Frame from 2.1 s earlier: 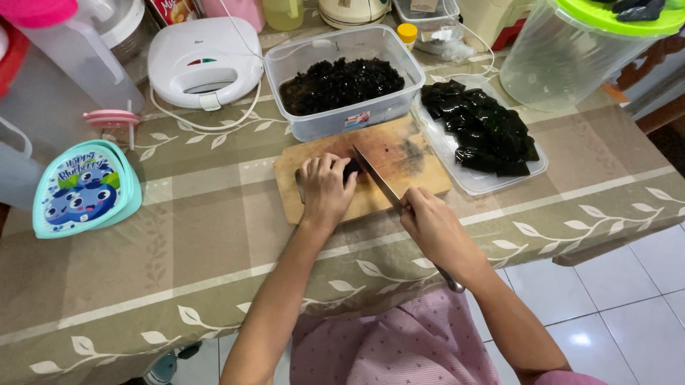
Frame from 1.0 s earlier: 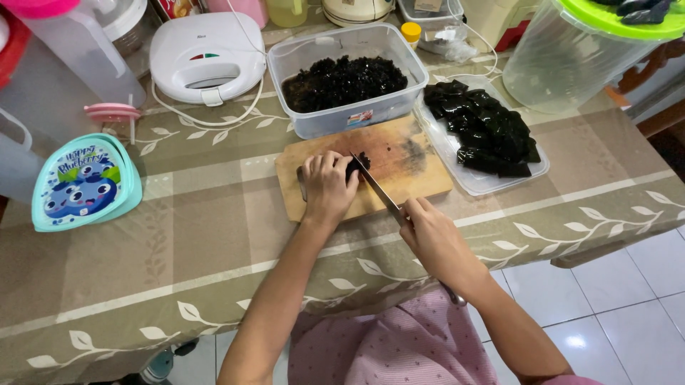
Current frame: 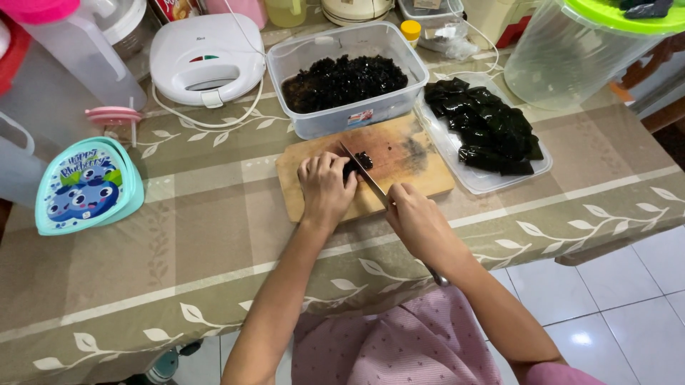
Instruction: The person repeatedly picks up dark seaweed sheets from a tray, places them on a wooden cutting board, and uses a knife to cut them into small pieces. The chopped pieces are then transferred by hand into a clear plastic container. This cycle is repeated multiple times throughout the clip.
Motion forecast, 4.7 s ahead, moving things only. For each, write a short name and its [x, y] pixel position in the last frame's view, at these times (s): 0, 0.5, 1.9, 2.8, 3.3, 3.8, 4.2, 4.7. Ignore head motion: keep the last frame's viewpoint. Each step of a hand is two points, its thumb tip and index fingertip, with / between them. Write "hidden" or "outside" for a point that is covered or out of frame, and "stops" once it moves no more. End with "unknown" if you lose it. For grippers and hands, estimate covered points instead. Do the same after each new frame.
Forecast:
steel kitchen knife: [387, 204] [399, 212] [395, 215] [385, 208] [391, 217] [391, 217] [384, 211] [392, 217]
right hand: [391, 211]/[392, 207] [405, 220]/[407, 215] [402, 220]/[403, 217] [390, 213]/[391, 211] [400, 225]/[401, 222] [399, 223]/[400, 220] [391, 215]/[391, 214] [401, 226]/[401, 222]

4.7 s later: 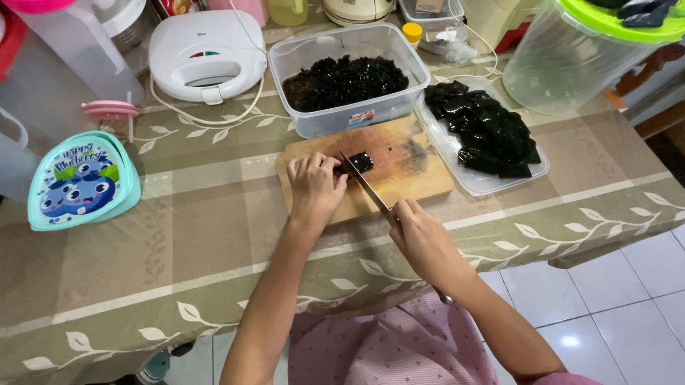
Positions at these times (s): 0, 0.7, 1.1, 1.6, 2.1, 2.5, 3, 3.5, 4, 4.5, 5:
steel kitchen knife: [390, 217] [386, 215] [382, 213] [381, 212] [390, 210] [389, 193] [372, 180] stops
dark seaweed, cut into bits: [356, 164] [354, 164] [355, 164] [355, 163] [355, 162] [350, 164] [345, 165] [344, 170] [344, 171] [344, 176] [341, 168]
left hand: [343, 179]/[337, 166] [336, 180]/[330, 166] [337, 179]/[331, 166] [337, 179]/[331, 166] [337, 175]/[330, 161] [318, 149]/[315, 136] [338, 183]/[337, 157] [335, 183]/[333, 164] [341, 187]/[333, 166] [345, 190]/[334, 170] [352, 179]/[339, 160]
right hand: [398, 226]/[398, 222] [392, 222]/[393, 218] [388, 220]/[389, 218] [389, 218]/[389, 217] [397, 218]/[398, 215] [404, 196]/[399, 194] [384, 179]/[381, 182] [381, 187]/[381, 186] [367, 185]/[362, 163] [354, 184]/[345, 169] [344, 175]/[336, 160]

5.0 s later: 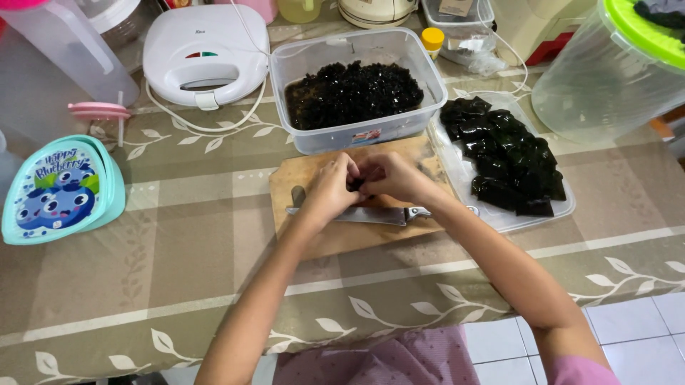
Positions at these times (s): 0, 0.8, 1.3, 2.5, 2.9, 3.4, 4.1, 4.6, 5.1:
dark seaweed, cut into bits: [355, 183] [349, 89] [357, 188] [355, 195] [354, 189] [354, 191] [360, 179] [363, 90] [354, 184]
left hand: [366, 196]/[354, 175] [360, 97]/[352, 78] [340, 97]/[341, 83] [360, 210]/[358, 168] [354, 193]/[347, 170] [360, 212]/[343, 180] [366, 197]/[353, 169] [362, 110]/[357, 79] [341, 98]/[334, 73]
right hand: [358, 192]/[350, 174] [369, 83]/[348, 77] [373, 101]/[352, 79] [374, 200]/[360, 176] [360, 181]/[353, 175] [362, 206]/[352, 182] [362, 190]/[356, 169] [378, 89]/[362, 76] [372, 83]/[360, 78]

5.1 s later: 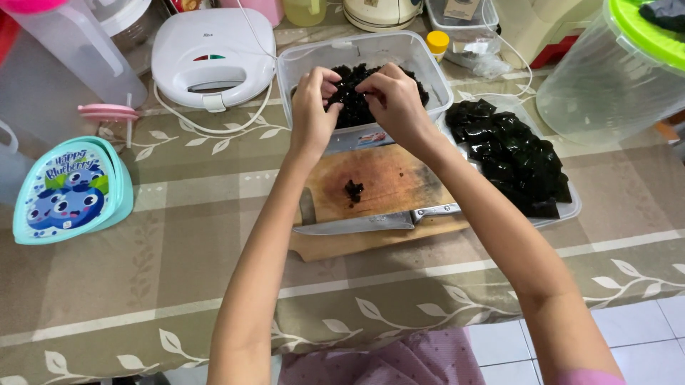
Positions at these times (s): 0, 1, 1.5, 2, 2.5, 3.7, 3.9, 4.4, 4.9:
dark seaweed, cut into bits: [353, 191] [344, 201] [348, 201] [351, 200] [348, 196] [353, 200] [353, 200] [358, 201] [363, 202]
left hand: [341, 105]/[334, 81] [318, 165]/[295, 136] [318, 169]/[296, 139] [323, 174]/[304, 143] stops
right hand: [371, 91]/[360, 86] [341, 205]/[337, 200] [348, 205]/[341, 208] [355, 204]/[347, 203] [352, 205]/[350, 204] [357, 113]/[338, 116] [349, 187]/[337, 190] [361, 210]/[358, 209] [365, 208]/[360, 206]

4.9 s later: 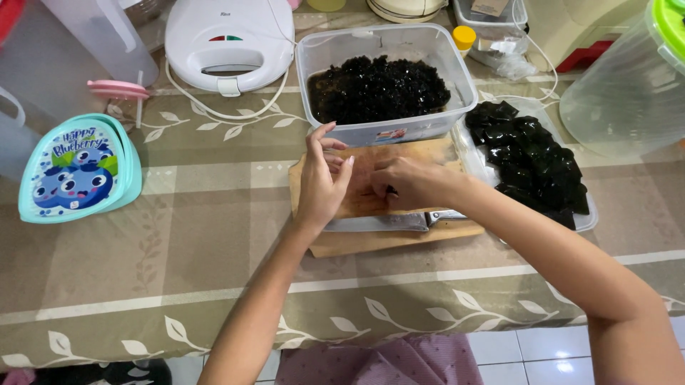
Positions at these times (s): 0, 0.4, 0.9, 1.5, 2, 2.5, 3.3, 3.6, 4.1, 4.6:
left hand: [349, 159]/[332, 126] [350, 158]/[332, 124] [350, 156]/[334, 125] [351, 160]/[338, 130] [353, 163]/[340, 131] [353, 163]/[340, 130] [354, 164]/[341, 130] [355, 164]/[343, 129] [360, 171]/[357, 153] [380, 174]/[384, 161]
right hand: [389, 197]/[385, 195] [389, 199]/[384, 198] [398, 78]/[387, 82] [396, 81]/[386, 84] [404, 81]/[387, 74] [393, 202]/[375, 196] [393, 196]/[389, 196] [397, 185]/[394, 184] [414, 83]/[391, 85] [483, 124]/[478, 107]

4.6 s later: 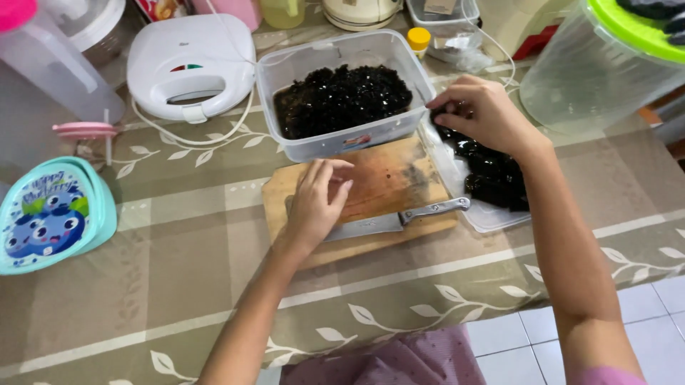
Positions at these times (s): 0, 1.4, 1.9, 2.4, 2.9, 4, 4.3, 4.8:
steel kitchen knife: [383, 224] [383, 224] [383, 224] [383, 224] [373, 227] [373, 167] [372, 169] [369, 173]
dark rectangular seaweed sheet: hidden [478, 176] [355, 178] [343, 196] [341, 197] [339, 190] stops
left hand: [349, 183]/[350, 170] [466, 185]/[466, 171] [341, 183]/[338, 183] [338, 200]/[334, 193] [308, 177]/[304, 172] [373, 224]/[361, 193] stops
right hand: [440, 123]/[432, 108] [475, 188]/[478, 174] [354, 184]/[342, 168] [372, 203]/[369, 194] [388, 232]/[396, 215] [383, 162]/[380, 161] [384, 163]/[381, 161] [377, 165]/[381, 168]

